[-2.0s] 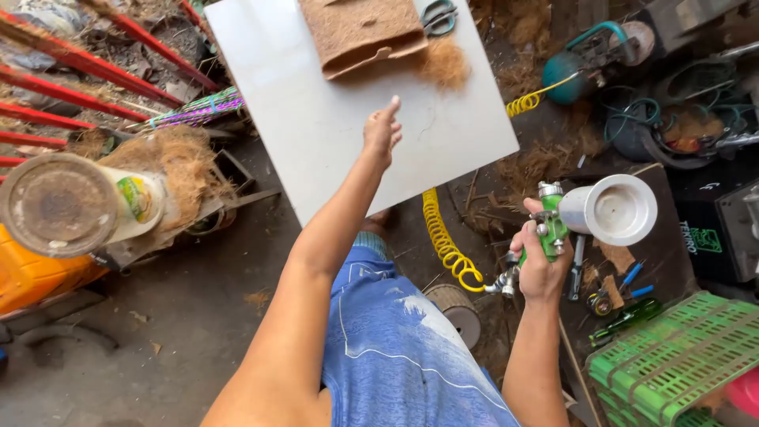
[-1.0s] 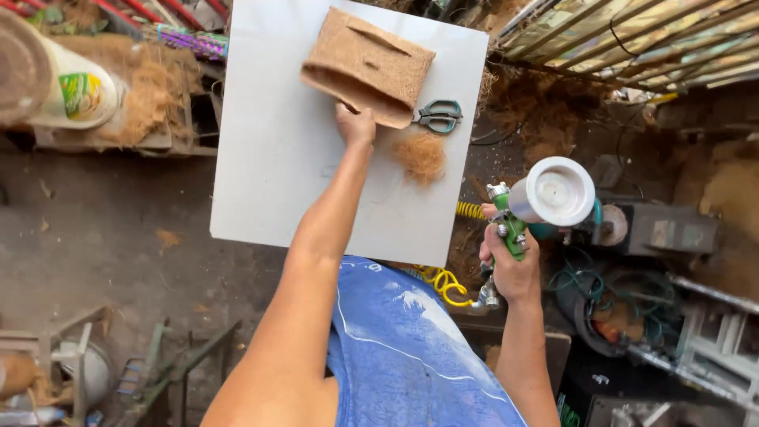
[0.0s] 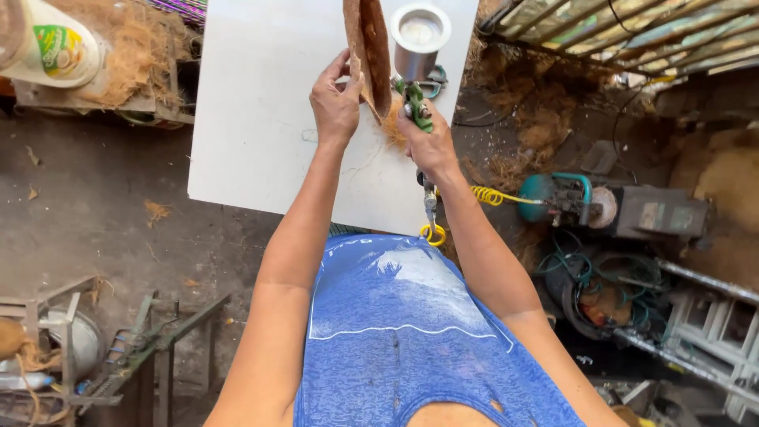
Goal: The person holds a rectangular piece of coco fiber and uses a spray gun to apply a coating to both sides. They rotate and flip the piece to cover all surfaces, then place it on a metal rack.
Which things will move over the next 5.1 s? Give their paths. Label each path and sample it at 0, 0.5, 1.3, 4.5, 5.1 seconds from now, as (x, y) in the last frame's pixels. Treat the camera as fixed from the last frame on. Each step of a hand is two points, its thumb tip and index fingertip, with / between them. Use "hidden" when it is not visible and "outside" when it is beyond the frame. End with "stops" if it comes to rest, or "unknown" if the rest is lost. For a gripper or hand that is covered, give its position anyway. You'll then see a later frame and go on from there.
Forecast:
brown coco fiber pouch: (369, 50) (369, 50) (301, 76) hidden (320, 116)
green spray gun with silver cup: (413, 90) (402, 84) (352, 59) (402, 131) (379, 153)
yellow coiled air hose: (480, 196) (472, 189) (451, 196) (515, 302) (511, 297)
left hand: (357, 61)/(349, 49) (362, 66)/(351, 46) (268, 97)/(262, 86) unknown
right hand: (395, 114)/(401, 115) (384, 104)/(398, 92) (356, 94)/(357, 86) (376, 140)/(380, 148) (360, 173)/(380, 187)

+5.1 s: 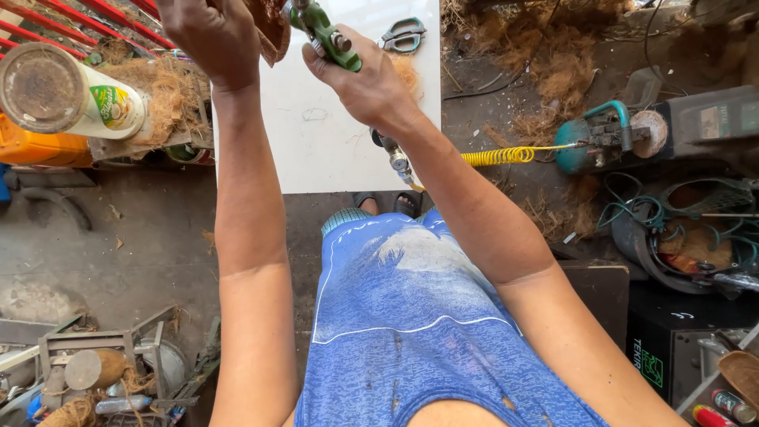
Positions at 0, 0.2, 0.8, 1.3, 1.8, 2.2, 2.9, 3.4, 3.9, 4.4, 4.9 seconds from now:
brown coco fiber pouch: (272, 26) (276, 31) (288, 46) (309, 105) (261, 134) (251, 111) (232, 116) (285, 173) (289, 167) (291, 146) (268, 122)
green spray gun with silver cup: (318, 26) (308, 40) (349, 34) (355, 74) (319, 104) (353, 84) (279, 113) (311, 127) (339, 152) (340, 112) (317, 85)
yellow coiled air hose: (498, 157) (492, 155) (477, 155) (411, 179) (381, 124) (330, 184) (339, 173) (343, 195) (363, 213) (346, 212) (345, 205)
right hand: (305, 50)/(333, 69) (302, 69)/(329, 86) (318, 66)/(349, 38) (356, 106)/(353, 77) (315, 122)/(321, 102) (333, 99)/(347, 101) (280, 135)/(290, 131) (308, 147)/(318, 145) (328, 170)/(341, 163) (329, 147)/(340, 127) (320, 128)/(318, 103)

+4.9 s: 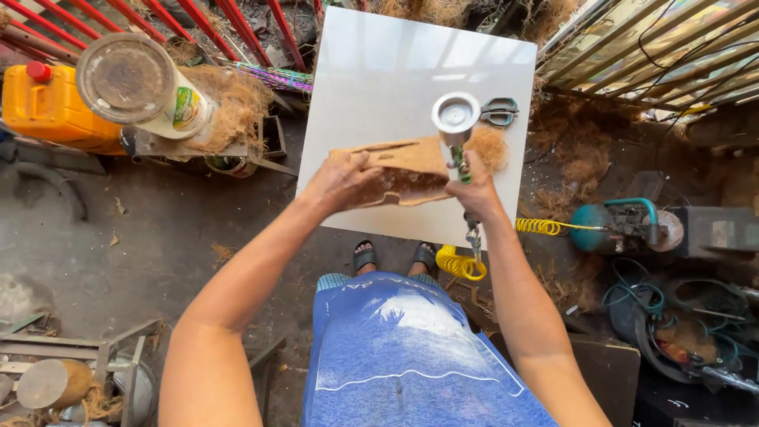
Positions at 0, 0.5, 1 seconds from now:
brown coco fiber pouch: (397, 172) (390, 145) (398, 116)
green spray gun with silver cup: (458, 151) (475, 129) (511, 143)
left hand: (366, 183)/(379, 172) (365, 122)/(390, 111) (358, 118)/(393, 88)
right hand: (450, 188)/(451, 165) (455, 157)/(470, 135) (478, 155)/(487, 153)

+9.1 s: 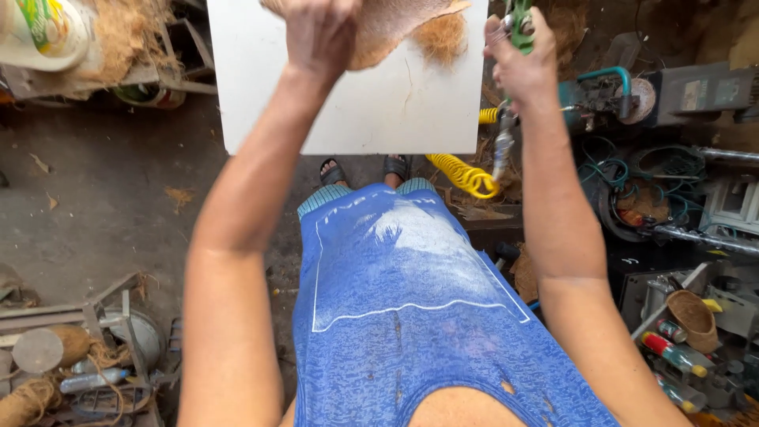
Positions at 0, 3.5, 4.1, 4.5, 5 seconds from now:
brown coco fiber pouch: hidden (315, 34) (318, 27) (326, 19) outside
green spray gun with silver cup: (518, 24) (466, 23) (460, 86) (476, 111) (418, 106)
yellow coiled air hose: (463, 174) (461, 159) (452, 176) (440, 195) (419, 197)
right hand: (486, 19)/(498, 31) (443, 44)/(448, 53) (441, 108)/(446, 104) (453, 123)/(451, 128) (394, 118)/(409, 129)

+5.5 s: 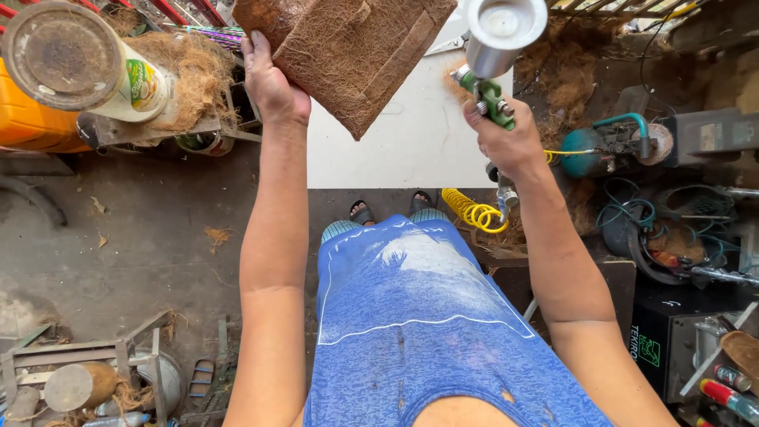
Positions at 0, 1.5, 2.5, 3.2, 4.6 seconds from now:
brown coco fiber pouch: (350, 50) (341, 66) (360, 81) (353, 85) (338, 106)
green spray gun with silver cup: (486, 89) (489, 80) (502, 62) (492, 125) (554, 145)
yellow coiled air hose: (474, 211) (470, 213) (474, 212) (454, 206) hidden
left hand: (258, 35)/(246, 38) (255, 44)/(243, 45) (275, 44)/(273, 28) (293, 96)/(294, 86) (493, 170)/(509, 147)
right hand: (463, 104)/(483, 124) (467, 96)/(484, 113) (477, 71)/(501, 80) (472, 152)/(461, 131) (524, 186)/(495, 170)

